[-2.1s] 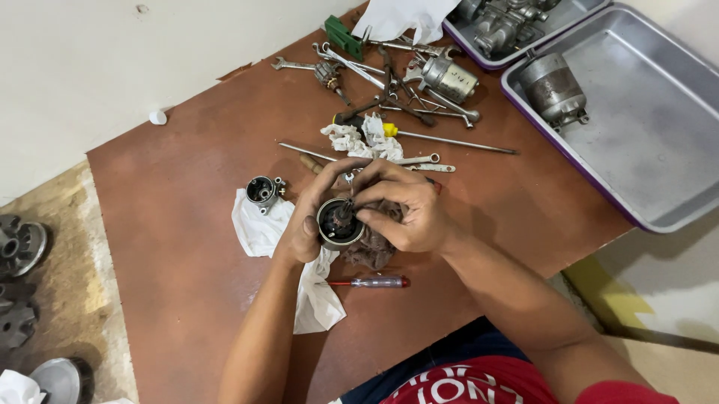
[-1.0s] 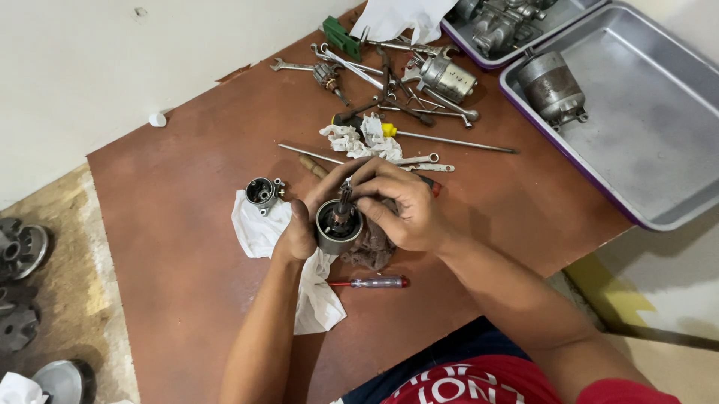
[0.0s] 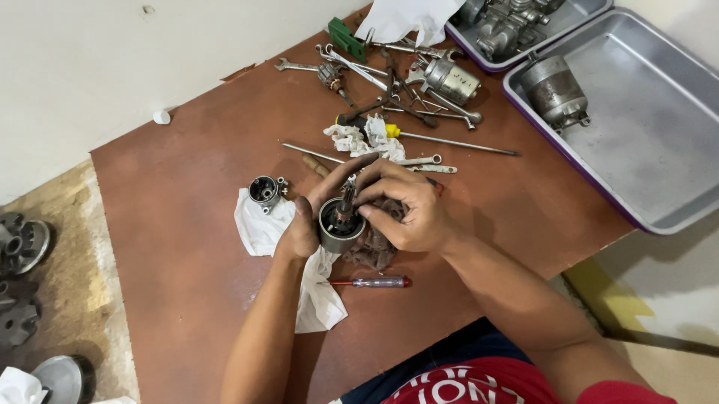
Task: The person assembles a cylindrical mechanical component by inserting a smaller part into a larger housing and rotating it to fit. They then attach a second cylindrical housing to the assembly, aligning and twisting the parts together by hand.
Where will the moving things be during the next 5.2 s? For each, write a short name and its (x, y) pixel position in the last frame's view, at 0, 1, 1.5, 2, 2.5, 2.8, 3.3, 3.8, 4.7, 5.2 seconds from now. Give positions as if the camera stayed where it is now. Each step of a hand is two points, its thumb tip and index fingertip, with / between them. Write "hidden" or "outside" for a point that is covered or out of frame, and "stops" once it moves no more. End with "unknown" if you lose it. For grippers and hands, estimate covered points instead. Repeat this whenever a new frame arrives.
silver cylindrical motor housing with armature shaft: (342, 223) (350, 225) (353, 224) (351, 230) (352, 231) (354, 231) (355, 231) (357, 229) (362, 233) (351, 233)
left hand: (283, 203)/(363, 160) (325, 218)/(360, 165) (334, 220)/(362, 164) (317, 221)/(375, 158) (325, 213)/(375, 168) (327, 211)/(378, 169) (330, 214)/(377, 173) (333, 220)/(373, 168) (332, 216)/(367, 180) (304, 215)/(380, 162)
right hand: (361, 207)/(358, 206) (365, 230)/(357, 186) (366, 232)/(358, 196) (372, 231)/(357, 211) (369, 222)/(364, 213) (365, 223)/(365, 215) (361, 220)/(362, 212) (353, 243)/(356, 228) (380, 200)/(365, 182) (379, 234)/(378, 226)

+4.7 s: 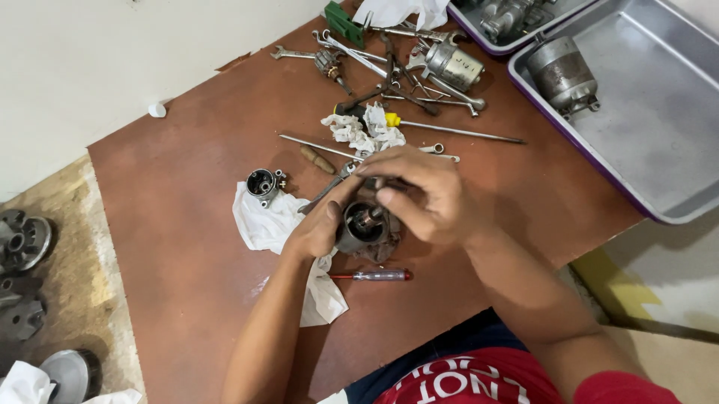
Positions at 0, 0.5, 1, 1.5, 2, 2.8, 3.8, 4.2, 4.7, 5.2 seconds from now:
silver cylindrical motor housing with armature shaft: (362, 227) (351, 227) (349, 227) (350, 227) (353, 225) (319, 213) (306, 198) (308, 197) (322, 202) (326, 199)
left hand: (331, 209)/(367, 173) (301, 210)/(379, 154) (299, 214)/(379, 153) (300, 216)/(380, 154) (308, 218)/(380, 151) (244, 181)/(351, 129) (245, 166)/(343, 133) (244, 166)/(339, 133) (246, 180)/(303, 127) (251, 176)/(321, 140)
right hand: (379, 193)/(364, 175) (379, 228)/(378, 220) (374, 217)/(373, 215) (375, 214)/(372, 210) (376, 225)/(359, 201) (354, 245)/(346, 171) (330, 219)/(338, 167) (333, 218)/(339, 174) (327, 237)/(331, 174) (324, 236)/(335, 168)

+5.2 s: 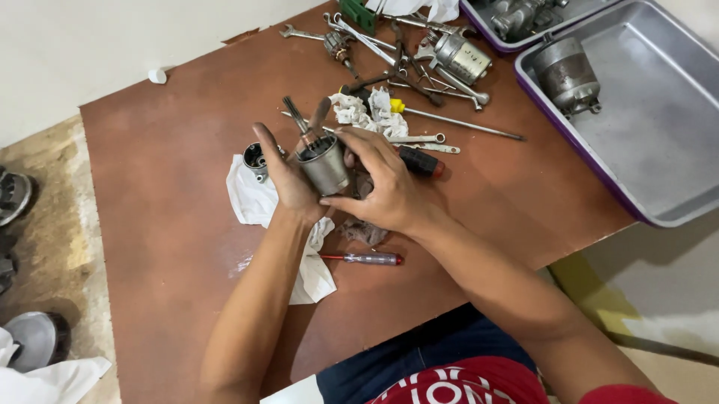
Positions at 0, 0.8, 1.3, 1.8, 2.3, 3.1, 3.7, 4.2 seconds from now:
silver cylindrical motor housing with armature shaft: (325, 165) (361, 156) (356, 162) (337, 174) (320, 176) (307, 182) (299, 179) (323, 139)
left hand: (251, 133)/(325, 108) (266, 125)/(301, 100) (223, 165)/(248, 126) (197, 169)/(190, 161) (305, 209)/(267, 157) (331, 202)/(290, 154) (303, 190)/(276, 156) (269, 168)/(213, 149)
right hand: (319, 202)/(338, 131) (334, 180)/(351, 133) (332, 186)/(346, 140) (322, 200)/(324, 153) (307, 204)/(309, 156) (304, 200)/(305, 161) (305, 207)/(307, 166) (330, 151)/(330, 120)

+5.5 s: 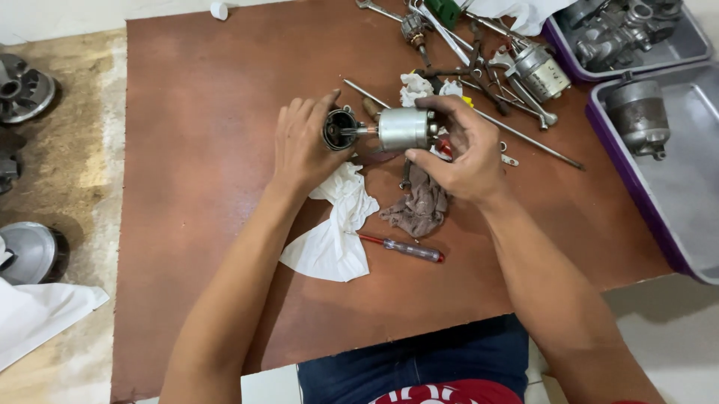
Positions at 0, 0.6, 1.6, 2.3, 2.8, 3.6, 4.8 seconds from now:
silver cylindrical motor housing with armature shaft: (404, 129) (404, 127) (391, 138) (393, 141) (387, 144) (382, 146) (382, 149)
grey metal motor end cap with mounting lugs: (339, 129) (352, 134) (365, 144) (366, 145) (367, 148) stops
left hand: (353, 147)/(338, 90) (366, 151)/(350, 108) (373, 160)/(360, 118) (376, 160)/(361, 113) (372, 157)/(362, 117) stops
right hand: (401, 158)/(420, 107) (398, 148)/(414, 104) (394, 156)/(397, 119) (401, 159)/(398, 124) (395, 158)/(391, 133) (389, 163)/(386, 132) (391, 165)/(384, 136)

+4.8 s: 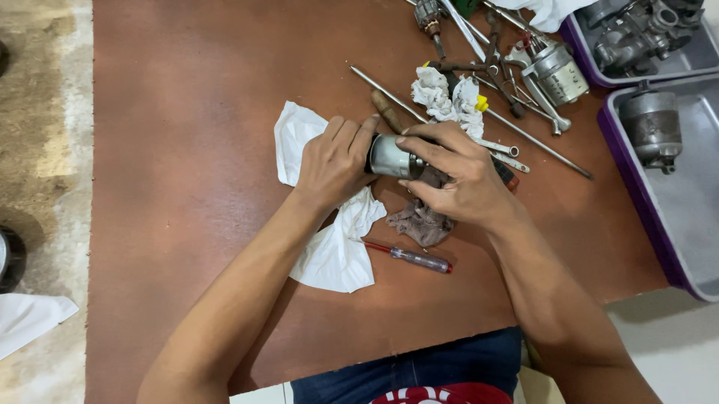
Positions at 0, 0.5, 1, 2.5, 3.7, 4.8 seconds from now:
silver cylindrical motor housing with armature shaft: (394, 157) (402, 143) (400, 123) stops
left hand: (375, 153)/(373, 115) (382, 186)/(371, 107) (367, 183)/(372, 121) (370, 193)/(365, 123) stops
right hand: (402, 175)/(399, 143) (411, 160)/(409, 112) (420, 144)/(410, 90) (406, 149)/(398, 102) (398, 144)/(403, 103) (418, 130)/(406, 98)

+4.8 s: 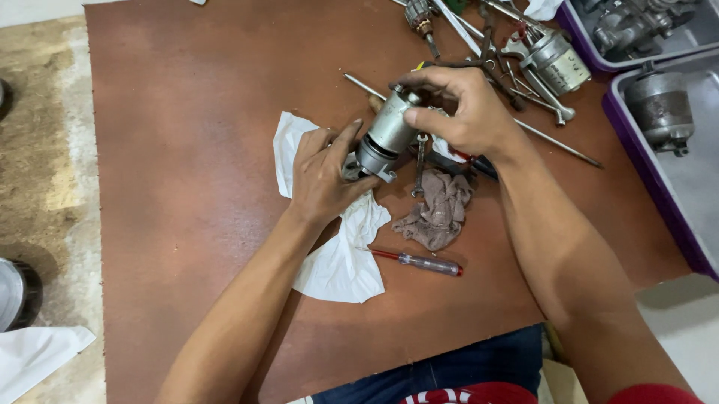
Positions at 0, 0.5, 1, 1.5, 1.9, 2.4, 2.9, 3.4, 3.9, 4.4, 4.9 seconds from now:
silver cylindrical motor housing with armature shaft: (397, 120) (396, 115) (395, 120) (396, 120) (411, 112) (445, 103) (433, 126) (423, 139) (406, 139) (392, 143) (389, 152)
grey metal motor end cap with mounting lugs: (372, 159) (371, 156) (371, 161) (371, 157) (380, 160) (378, 172) (376, 175) (360, 179) (343, 174) (331, 175) (329, 180)
left hand: (374, 185)/(358, 124) (371, 185)/(355, 118) (397, 194)/(355, 103) (391, 172)/(377, 137) (393, 178)/(381, 158) (386, 194)/(384, 177) (380, 193)/(382, 181) (350, 171)/(361, 188) (326, 148)/(351, 171) (317, 131)/(366, 173) (312, 120)/(365, 170)
right hand: (413, 120)/(398, 89) (395, 137)/(393, 87) (389, 133)/(397, 91) (390, 131)/(398, 90) (405, 125)/(406, 84) (447, 124)/(440, 64) (455, 149)/(430, 91) (450, 168)/(424, 110) (433, 164)/(409, 110) (412, 171)/(395, 111) (404, 184)/(387, 125)

